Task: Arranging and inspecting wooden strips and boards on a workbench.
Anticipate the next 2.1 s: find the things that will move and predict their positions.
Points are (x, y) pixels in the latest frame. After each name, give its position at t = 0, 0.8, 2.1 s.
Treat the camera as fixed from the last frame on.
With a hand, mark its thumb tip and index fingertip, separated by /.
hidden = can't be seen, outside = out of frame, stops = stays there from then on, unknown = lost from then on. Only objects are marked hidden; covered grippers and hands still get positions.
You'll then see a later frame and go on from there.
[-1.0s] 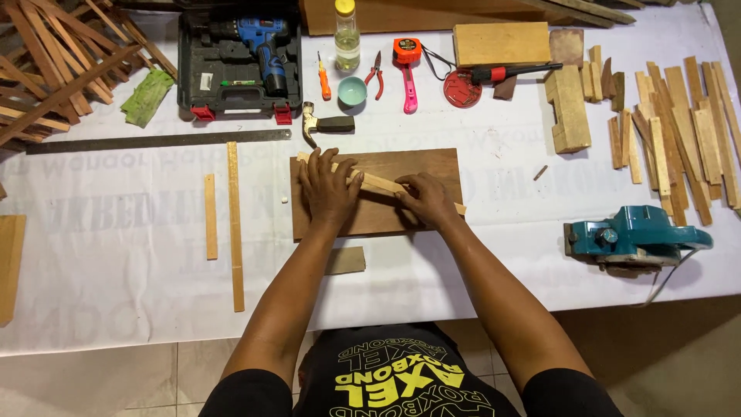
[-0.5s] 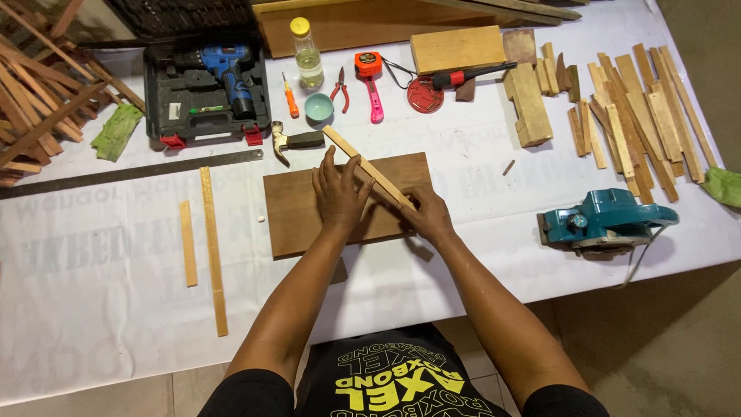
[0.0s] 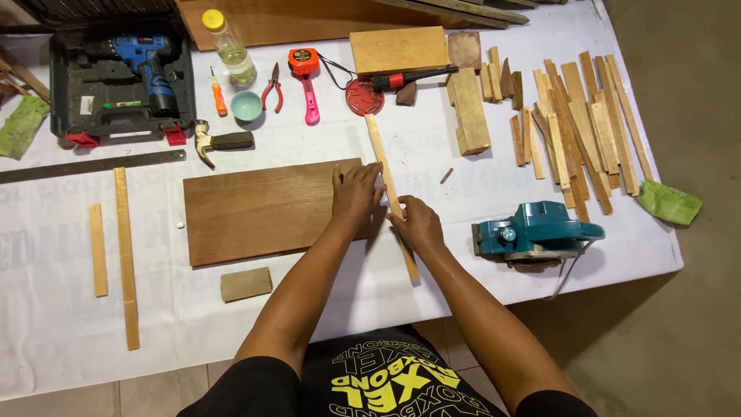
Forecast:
long pale wooden strip: (393, 197) (412, 198) (354, 218)
left hand: (383, 186)/(377, 164) (399, 192)/(394, 170) (142, 253)/(124, 238)
right hand: (387, 218)/(399, 203) (400, 217)/(414, 197) (137, 252)/(119, 237)

